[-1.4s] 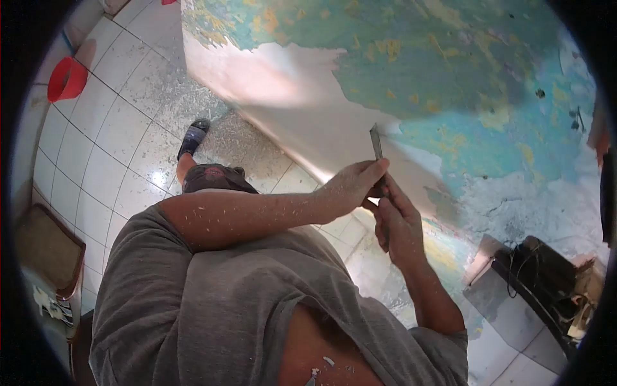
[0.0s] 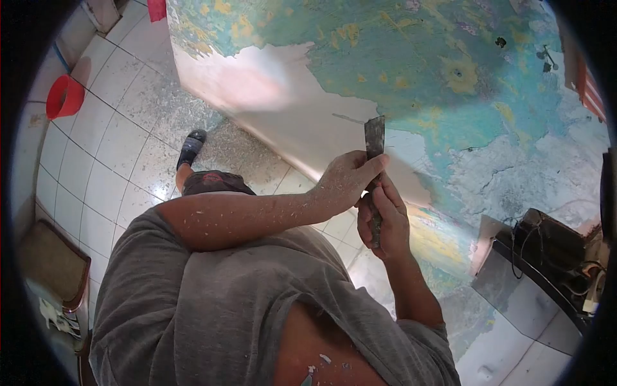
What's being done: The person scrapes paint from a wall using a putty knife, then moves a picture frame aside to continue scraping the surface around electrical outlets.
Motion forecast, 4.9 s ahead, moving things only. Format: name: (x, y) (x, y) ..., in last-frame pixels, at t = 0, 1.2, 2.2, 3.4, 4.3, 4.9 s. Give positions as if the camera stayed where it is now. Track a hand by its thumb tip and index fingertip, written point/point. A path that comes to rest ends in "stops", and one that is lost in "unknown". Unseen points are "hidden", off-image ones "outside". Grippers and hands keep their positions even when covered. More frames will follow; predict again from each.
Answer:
metal putty knife: (375, 179) (385, 170) (386, 185) (364, 165) (356, 166) (358, 163)
left hand: (389, 155)/(382, 173) (395, 157)/(385, 178) (393, 157)/(387, 176) (366, 132)/(365, 150) (357, 138)/(357, 156) (364, 138)/(357, 155)
right hand: (380, 188)/(370, 165) (396, 181)/(378, 163) (399, 195)/(381, 171) (376, 168)/(356, 151) (363, 169)/(346, 156) (364, 166)/(350, 154)

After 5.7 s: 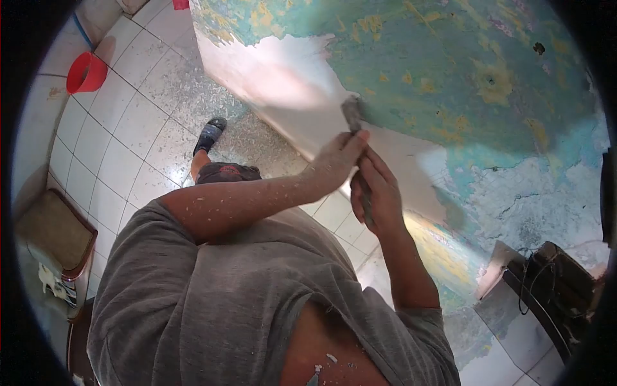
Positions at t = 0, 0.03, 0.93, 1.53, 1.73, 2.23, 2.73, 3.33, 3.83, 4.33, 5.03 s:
metal putty knife: (361, 159) (354, 153) (374, 173) (361, 163) (358, 152) (362, 161) (342, 154) (359, 161) (340, 152) (369, 186) (350, 159)
left hand: (364, 133)/(363, 148) (358, 129)/(358, 143) (377, 152)/(374, 163) (368, 132)/(365, 154) (362, 130)/(360, 147) (364, 132)/(367, 152) (347, 129)/(354, 150) (360, 140)/(364, 164) (343, 124)/(346, 144) (374, 161)/(367, 172) (357, 136)/(355, 150)
right hand: (371, 164)/(358, 149) (367, 159)/(354, 145) (374, 172)/(362, 155) (369, 167)/(357, 150) (359, 165)/(353, 147) (370, 157)/(357, 144) (351, 155)/(342, 145) (364, 159)/(358, 142) (345, 153)/(335, 142) (371, 183)/(362, 165) (357, 171)/(348, 152)

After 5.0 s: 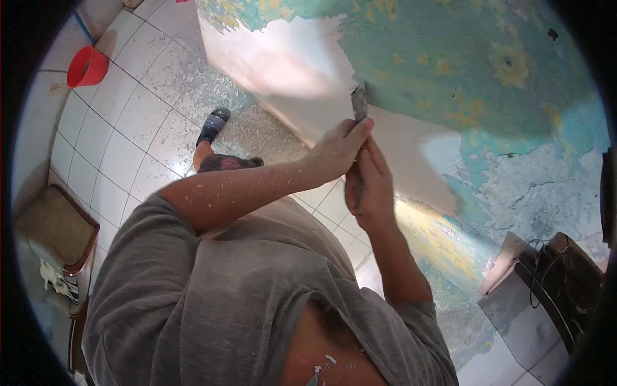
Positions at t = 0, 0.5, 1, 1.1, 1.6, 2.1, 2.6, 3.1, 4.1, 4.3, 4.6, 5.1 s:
metal putty knife: (361, 145) (346, 137) (370, 173) (375, 185) (376, 194) (377, 197) (376, 158) (353, 141) (362, 144) (346, 131) (356, 141) (352, 148)
left hand: (369, 120)/(365, 136) (347, 109)/(348, 127) (341, 103)/(327, 89) (348, 41)/outside (435, 101)/(467, 69) (452, 133)/(485, 92) (322, 85)/(313, 66) (344, 107)/(369, 133) (344, 95)/(373, 130) (330, 92)/(359, 121) (346, 101)/(364, 131) (338, 104)/(371, 138)
right hand: (368, 157)/(358, 137) (355, 139)/(339, 127) (374, 181)/(366, 162) (377, 196)/(373, 175) (377, 205)/(372, 189) (376, 211)/(372, 197) (379, 173)/(374, 146) (356, 149)/(352, 127) (366, 144)/(354, 124) (350, 134)/(340, 115) (363, 149)/(354, 128) (358, 153)/(346, 130)

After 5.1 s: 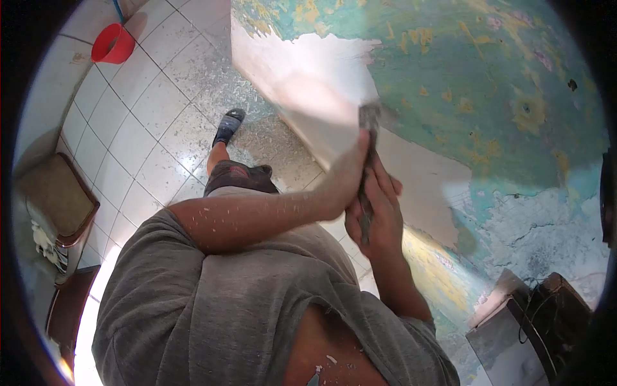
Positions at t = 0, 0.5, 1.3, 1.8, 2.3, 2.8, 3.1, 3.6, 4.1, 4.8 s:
metal putty knife: (366, 172) (377, 164) (368, 151) (365, 167) (357, 133) (342, 121) (343, 130) (357, 159) (344, 117) (329, 121)
left hand: (359, 127)/(386, 163) (369, 113)/(393, 156) (360, 113)/(385, 147) (366, 116)/(387, 151) (363, 94)/(379, 141) (335, 73)/(363, 118) (347, 78)/(362, 129) (366, 102)/(374, 145) (347, 65)/(368, 113) (333, 77)/(350, 115)
right hand: (372, 177)/(363, 154) (383, 176)/(377, 151) (374, 156)/(365, 130) (372, 166)/(363, 141) (365, 139)/(363, 116) (341, 115)/(336, 94) (343, 128)/(346, 105) (362, 149)/(355, 126) (348, 112)/(349, 89) (331, 134)/(333, 106)

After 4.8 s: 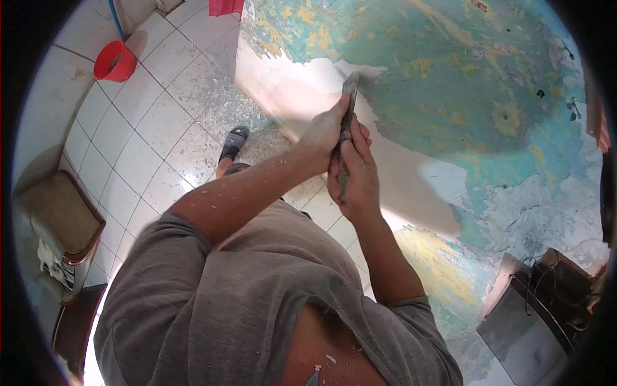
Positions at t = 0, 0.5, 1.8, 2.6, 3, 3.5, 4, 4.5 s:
metal putty knife: (345, 137) (350, 150) (348, 130) (328, 101) (375, 157) (360, 127) (367, 153) (382, 121)
left hand: (346, 98)/(362, 131) (343, 98)/(365, 127) (343, 92)/(362, 110) (318, 57)/(344, 82) (377, 105)/(390, 134) (354, 82)/(376, 113) (371, 95)/(380, 135) (378, 68)/(396, 111)
right hand: (349, 148)/(348, 123) (354, 155)/(352, 132) (353, 135)/(348, 112) (335, 104)/(328, 86) (379, 166)/(371, 142) (366, 138)/(361, 116) (370, 155)/(364, 138) (384, 128)/(372, 122)

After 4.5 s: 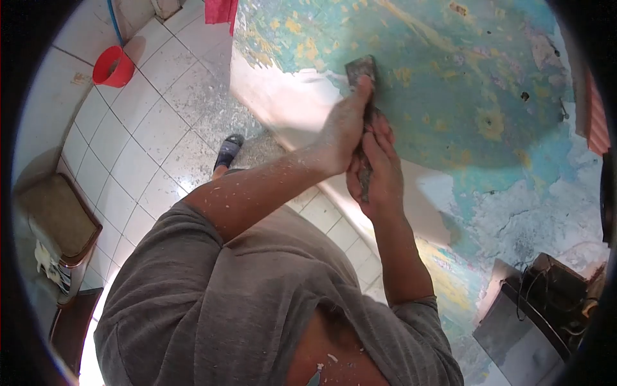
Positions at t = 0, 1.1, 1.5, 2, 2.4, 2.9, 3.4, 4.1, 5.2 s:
metal putty knife: (365, 130) (357, 145) (363, 153) (368, 156) (359, 142) (341, 131) (342, 148) (340, 140) (335, 137)
left hand: (362, 78)/(380, 120) (356, 90)/(371, 136) (365, 105)/(378, 144) (369, 103)/(381, 149) (353, 92)/(375, 129) (326, 77)/(353, 116) (336, 89)/(349, 135) (335, 79)/(349, 122) (331, 89)/(343, 131)
right hand: (368, 137)/(356, 132) (364, 150)/(351, 139) (364, 162)/(348, 151) (373, 155)/(358, 148) (360, 148)/(349, 141) (342, 132)/(331, 123) (349, 145)/(339, 140) (345, 136)/(340, 136) (331, 143)/(324, 137)

